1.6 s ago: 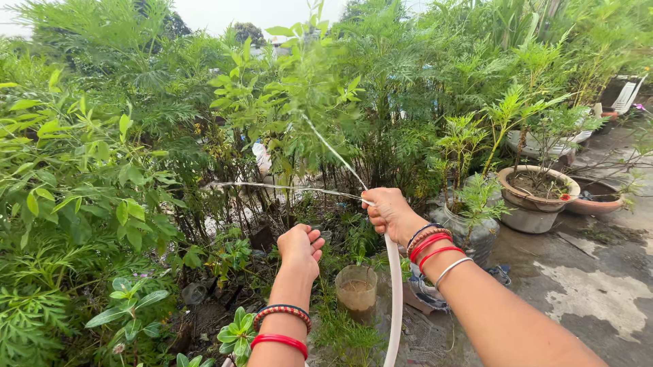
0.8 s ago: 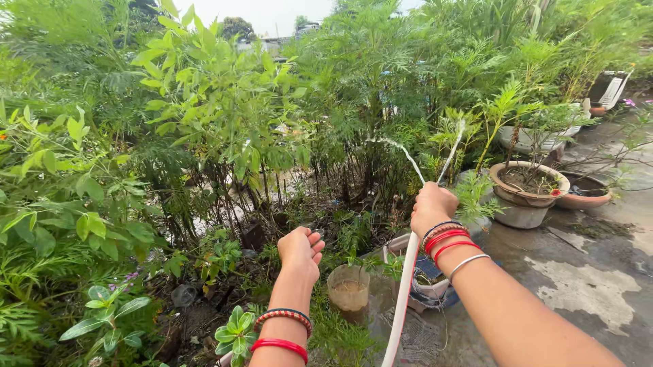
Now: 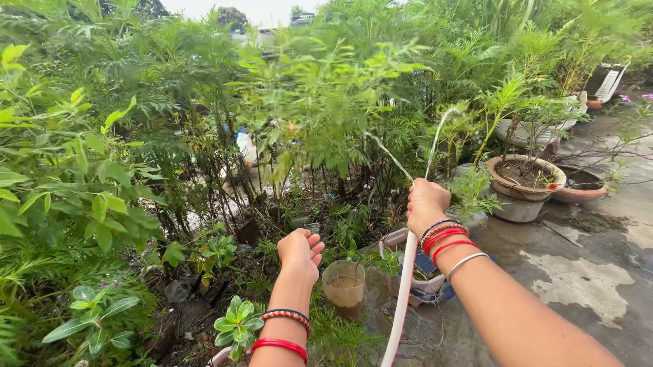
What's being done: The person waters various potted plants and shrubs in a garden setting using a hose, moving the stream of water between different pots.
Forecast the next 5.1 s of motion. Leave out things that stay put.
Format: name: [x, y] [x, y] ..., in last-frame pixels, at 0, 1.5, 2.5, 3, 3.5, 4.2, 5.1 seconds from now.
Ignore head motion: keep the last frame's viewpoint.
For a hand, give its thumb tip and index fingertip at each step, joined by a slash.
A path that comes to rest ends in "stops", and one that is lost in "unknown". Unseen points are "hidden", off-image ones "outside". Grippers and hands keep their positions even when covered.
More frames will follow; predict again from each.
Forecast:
white garden hose with red stripe: [404, 291] [401, 338] [397, 330] [399, 331] [399, 321] [399, 309] [393, 305]
left hand: [304, 230]/[310, 231] [319, 220]/[325, 223] [323, 220]/[329, 221] [324, 221]/[330, 222] [325, 218]/[331, 220] [326, 212]/[332, 213] [329, 210]/[334, 208]
right hand: [416, 184]/[415, 188] [393, 187]/[393, 196] [399, 179]/[399, 189] [390, 179]/[390, 189] [382, 181]/[380, 195] [371, 189]/[372, 199] [391, 181]/[388, 187]

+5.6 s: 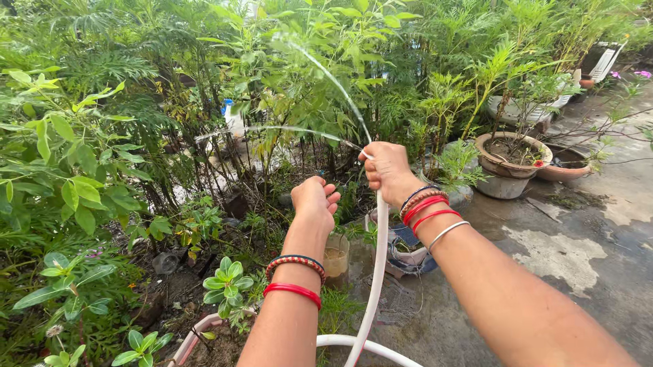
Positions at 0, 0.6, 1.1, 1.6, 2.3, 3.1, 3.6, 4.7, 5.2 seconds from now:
white garden hose with red stripe: [380, 270] [386, 269] [383, 272] [385, 272] [384, 267] [378, 272] [385, 286] [381, 295] [385, 286]
left hand: [319, 180]/[324, 180] [321, 178]/[327, 179] [319, 174]/[326, 174] [353, 155]/[363, 164] [359, 163]/[373, 169] [346, 168]/[358, 175] [366, 171]/[374, 174] [361, 187]/[365, 189] [368, 190]/[371, 194]
right hand: [367, 150]/[365, 157] [373, 153]/[371, 160] [364, 156]/[364, 165] [359, 161]/[361, 170] [365, 163]/[366, 167] [375, 153]/[379, 160] [371, 163]/[373, 169] [391, 177]/[411, 186] [418, 169]/[436, 181]

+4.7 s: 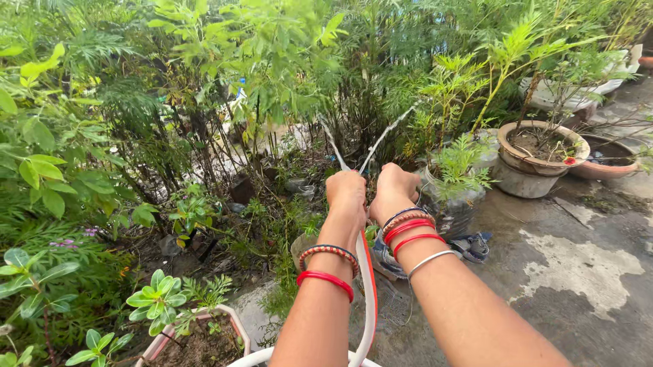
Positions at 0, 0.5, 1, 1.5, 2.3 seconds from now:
white garden hose with red stripe: [369, 291] [373, 282] [377, 274] [376, 271] [387, 271]
left hand: [357, 176]/[361, 178] [364, 180]/[366, 184] [372, 172]/[376, 174] [355, 168]/[359, 171] [375, 177]/[380, 177]
right hand: [386, 167]/[410, 177] [419, 160]/[440, 173] [435, 159]/[450, 167] [397, 152]/[414, 161] [398, 161]/[404, 165]

